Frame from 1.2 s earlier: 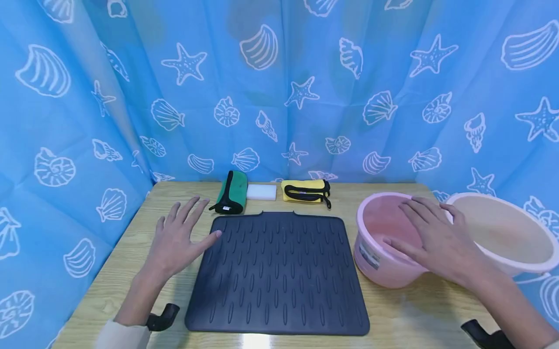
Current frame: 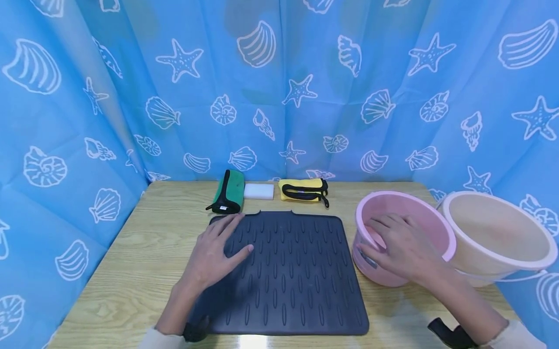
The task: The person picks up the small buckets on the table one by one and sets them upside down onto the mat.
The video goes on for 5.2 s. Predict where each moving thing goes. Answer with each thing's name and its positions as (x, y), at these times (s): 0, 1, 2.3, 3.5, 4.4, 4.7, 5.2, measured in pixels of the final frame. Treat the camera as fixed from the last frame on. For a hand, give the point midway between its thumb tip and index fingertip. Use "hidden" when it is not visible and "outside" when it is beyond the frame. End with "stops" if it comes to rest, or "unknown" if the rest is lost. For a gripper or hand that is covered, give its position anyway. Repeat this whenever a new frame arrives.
pink plastic bucket: (398, 238) (380, 227) (346, 237) (321, 221) (256, 214) (231, 215) (201, 216)
left hand: (253, 227) (259, 230) (309, 227) (300, 229) (233, 221) (208, 223) (176, 225)
right hand: (363, 232) (394, 214) (384, 209) (371, 206) (343, 254) (339, 266) (338, 280)

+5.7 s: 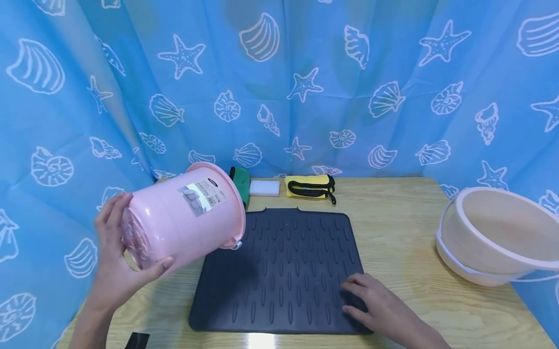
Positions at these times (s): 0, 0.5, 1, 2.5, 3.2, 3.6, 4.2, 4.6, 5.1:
pink plastic bucket: (184, 216) (161, 221) (158, 228) (211, 226) (232, 228) (234, 229) (238, 229) stops
left hand: (161, 227) (139, 228) (143, 220) (205, 207) (236, 208) (246, 206) (255, 206) stops

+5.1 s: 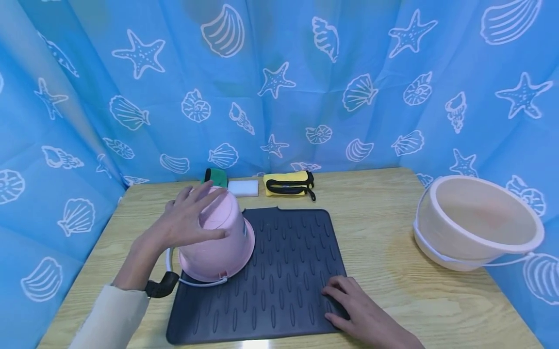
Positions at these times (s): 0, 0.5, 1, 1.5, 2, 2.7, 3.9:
left hand: (233, 209) (239, 212) (269, 237) (287, 260) (295, 272) (295, 279) (296, 287)
right hand: (324, 298) (325, 298) (325, 298) (325, 297) (325, 298) (325, 298) (359, 254)

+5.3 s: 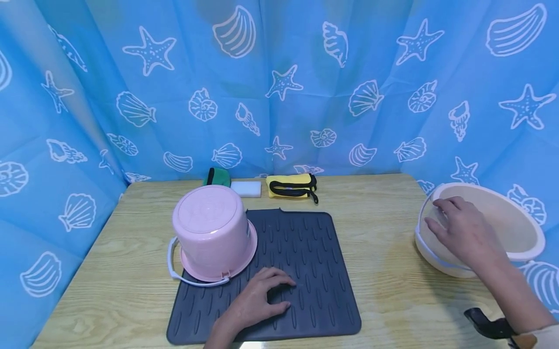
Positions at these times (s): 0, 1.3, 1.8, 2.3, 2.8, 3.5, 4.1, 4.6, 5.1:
beige plastic bucket: (473, 231) (434, 217) (415, 216) (401, 216) (388, 214) (374, 212) (358, 211) (354, 212) (347, 213)
left hand: (297, 290) (297, 290) (297, 290) (297, 290) (296, 290) (295, 277) (299, 228) (307, 206) (316, 202)
right hand: (429, 210) (450, 210) (441, 210) (431, 209) (420, 209) (404, 206) (393, 204) (390, 207) (385, 209)

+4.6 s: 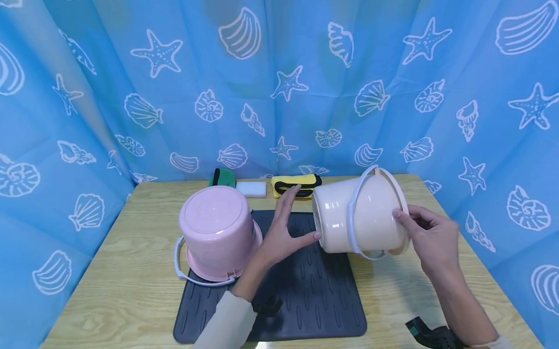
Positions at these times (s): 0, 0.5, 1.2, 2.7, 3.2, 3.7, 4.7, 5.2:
beige plastic bucket: (360, 213) (352, 214) (336, 210) (316, 214) (315, 213) (310, 217) (304, 225) (303, 224)
left hand: (312, 207) (321, 203) (316, 197) (305, 196) (308, 195) (312, 193) (317, 188) (321, 187)
right hand: (396, 208) (391, 210) (384, 219) (338, 300) stops

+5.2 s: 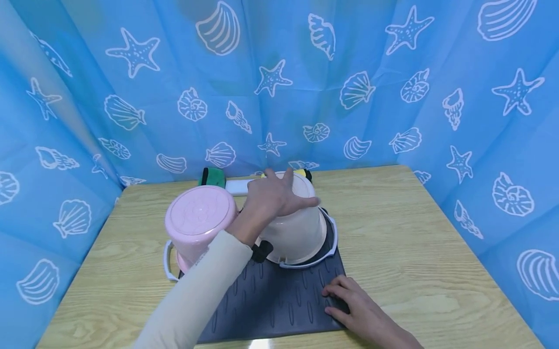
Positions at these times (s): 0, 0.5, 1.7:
left hand: (307, 182) (315, 186) (284, 194)
right hand: (325, 298) (323, 298) (343, 270)

